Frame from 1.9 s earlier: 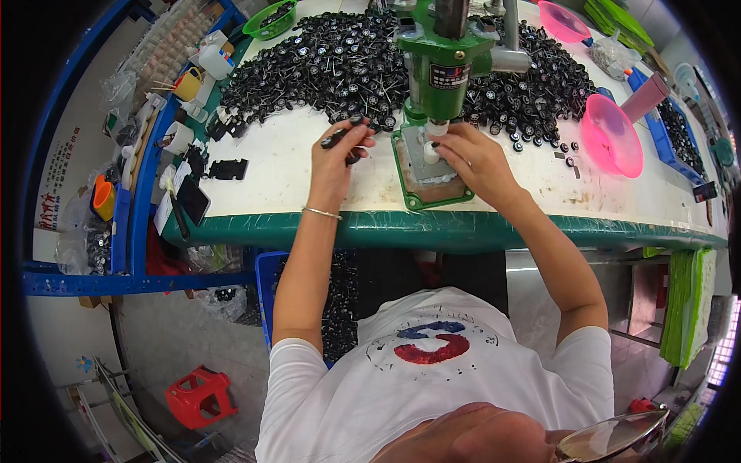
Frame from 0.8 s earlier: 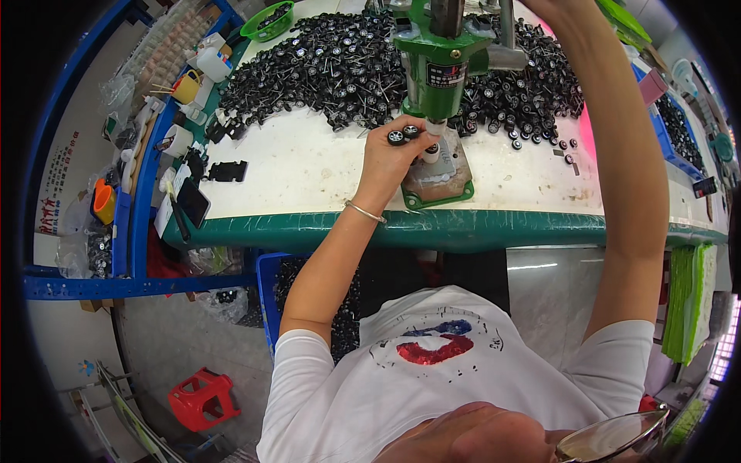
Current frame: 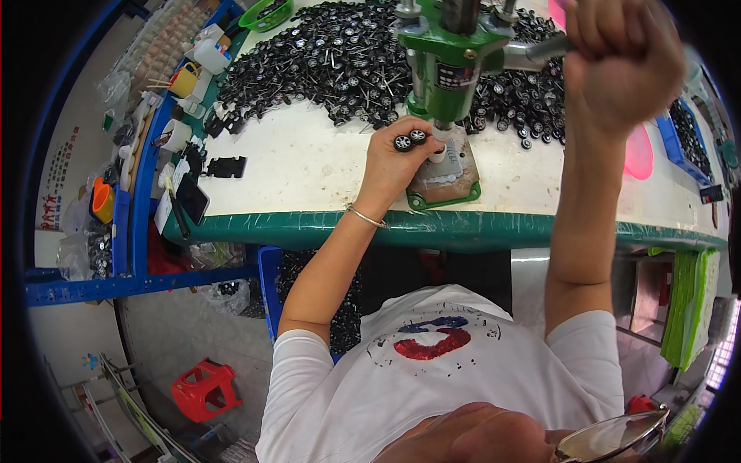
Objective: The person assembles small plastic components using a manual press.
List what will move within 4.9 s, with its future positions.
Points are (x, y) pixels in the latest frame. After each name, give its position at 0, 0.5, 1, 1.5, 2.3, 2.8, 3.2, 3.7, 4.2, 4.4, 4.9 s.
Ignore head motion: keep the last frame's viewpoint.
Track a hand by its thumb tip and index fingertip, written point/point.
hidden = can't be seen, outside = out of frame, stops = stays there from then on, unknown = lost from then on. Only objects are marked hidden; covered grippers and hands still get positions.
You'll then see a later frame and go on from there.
metal press lever: (552, 47) outside (527, 14) (527, 14) (527, 14) (527, 14) (525, 28) (557, 51) (581, 58) (526, 26) (530, 16)
bunch of black wheel axles: (411, 140) (402, 131) (354, 127) (363, 122) (382, 135) (415, 131) (413, 133) (414, 137) (414, 135) (390, 127) (333, 137)
small black wheel: hidden hidden hidden (494, 131) (437, 147) (438, 150) (438, 150) (438, 150) (438, 150) (416, 139) hidden
left hand: (440, 145)/(433, 137) (427, 133)/(426, 131) (372, 120)/(372, 119) (374, 128)/(364, 116) (403, 138)/(401, 130) (442, 140)/(440, 131) (442, 138)/(436, 125) (441, 146)/(437, 131) (438, 145)/(436, 133) (407, 122)/(411, 118) (358, 135)/(355, 141)

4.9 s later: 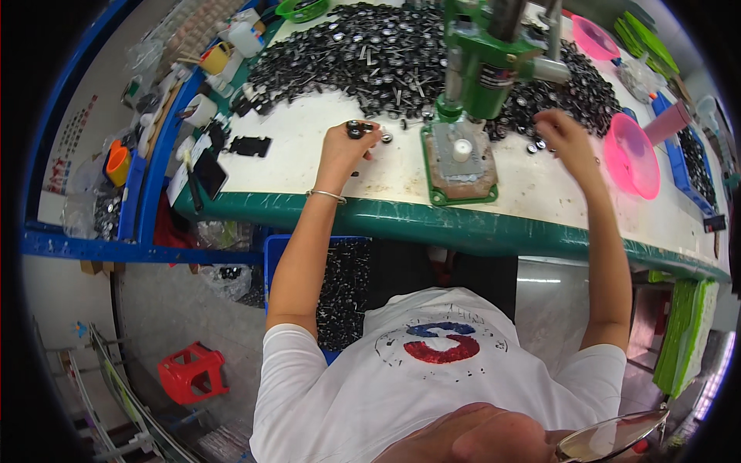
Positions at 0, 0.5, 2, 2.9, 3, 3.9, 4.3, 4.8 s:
metal press lever: (556, 28) (556, 28) (553, 36) (552, 46) (568, 48) (576, 52) (565, 51) (545, 23)
bunch of black wheel axles: (358, 130) (378, 132) (434, 129) (421, 130) (430, 128) (427, 132) (433, 129) (338, 202)
small black wheel: hidden (533, 145) (461, 147) (461, 147) (461, 147) (461, 147) (461, 147) hidden
left hand: (382, 129)/(378, 135) (382, 146)/(378, 139) (469, 140)/(462, 136) (457, 138)/(452, 134) (461, 138)/(455, 133) (461, 143)/(454, 136) (464, 140)/(458, 135) (352, 223)/(354, 211)
right hand: (538, 124)/(535, 119) (529, 149)/(529, 142) outside unknown

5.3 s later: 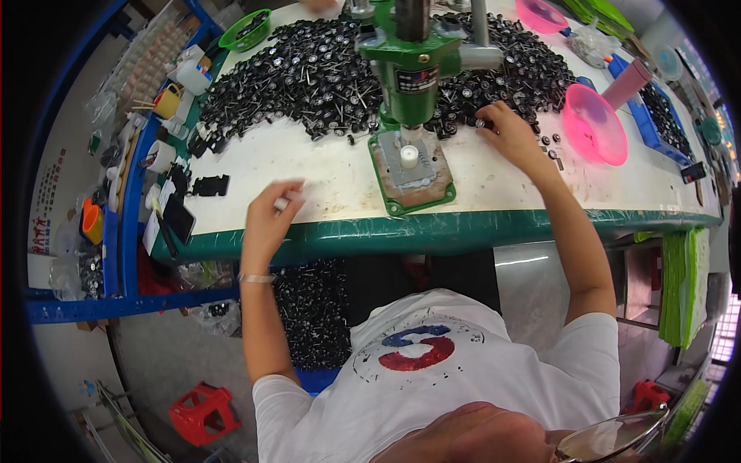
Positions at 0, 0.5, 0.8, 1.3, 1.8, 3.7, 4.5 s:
bunch of black wheel axles: hidden hidden (340, 148) (360, 144) (403, 143) (401, 128) (297, 142)
small black wheel: (487, 124) (472, 124) (410, 150) (413, 152) (410, 153) (411, 148) hidden
left hand: (299, 204)/(300, 185) (359, 151)/(350, 149) (340, 149)/(337, 152) (362, 153)/(364, 147) (402, 153)/(400, 144) (407, 139)/(402, 121) (311, 145)/(307, 147)
right hand: (483, 129)/(482, 116) (465, 133)/(462, 122) (417, 159)/(411, 144) (415, 143)/(411, 138) (426, 127)/(417, 121) outside (490, 153)/(489, 143)

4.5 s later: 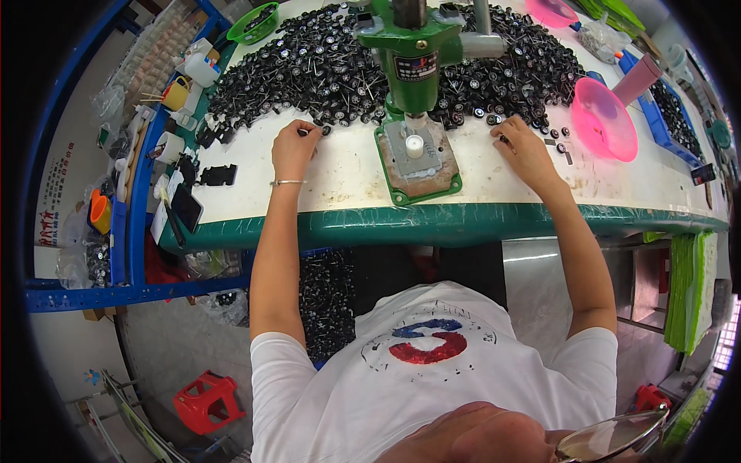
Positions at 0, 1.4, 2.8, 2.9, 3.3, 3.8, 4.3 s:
metal press lever: (482, 16) (482, 16) (490, 16) (497, 17) (498, 29) (481, 3) (479, 8)
bunch of black wheel axles: (304, 132) (373, 146) (387, 140) (389, 138) (388, 140) (381, 131) (338, 150)
small black wheel: (501, 138) (415, 144) (415, 144) (415, 144) (415, 144) hidden hidden
left hand: (319, 135)/(315, 137) (395, 147)/(395, 141) (417, 140)/(416, 132) (421, 139)/(418, 132) (420, 140)/(415, 127) (401, 132)/(395, 118) (351, 155)/(345, 151)
right hand: (498, 145)/(497, 135) (442, 126)/(437, 101) unknown

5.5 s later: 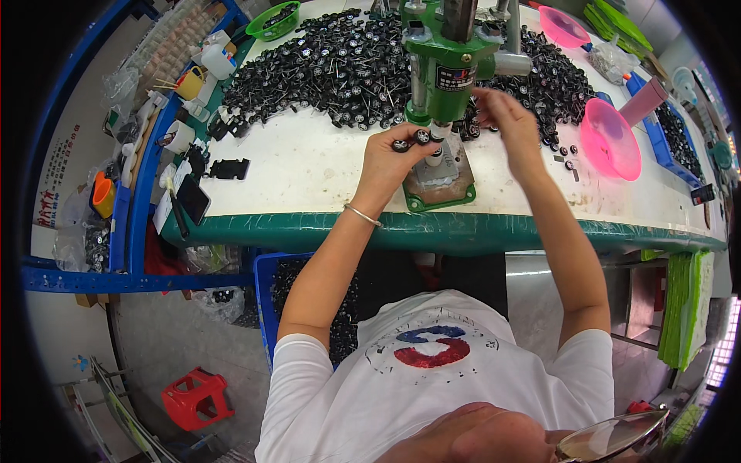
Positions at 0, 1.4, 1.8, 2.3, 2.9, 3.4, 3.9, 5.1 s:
metal press lever: (513, 25) (570, 59) (537, 40) (514, 26) (514, 26) (514, 26) (514, 26) (525, 34)
bunch of black wheel axles: (411, 141) (409, 145) (405, 137) (343, 131) (365, 125) (349, 131) (384, 138) (409, 134)
small black wheel: hidden hidden hidden hidden (503, 136) (444, 140) (433, 149) (434, 151)
left hand: (436, 148)/(432, 137) (433, 149)/(430, 140) (428, 139)/(426, 131) (364, 126)/(363, 131) (384, 127)/(376, 126) (361, 123)/(362, 120) (407, 144)/(409, 138) (437, 141)/(435, 135)
right hand: (490, 96)/(474, 91) (632, 5)/(613, 45) outside (518, 101)/(514, 101) (500, 142)/(502, 131) (451, 145)/(445, 136) (435, 160)/(437, 143) unknown

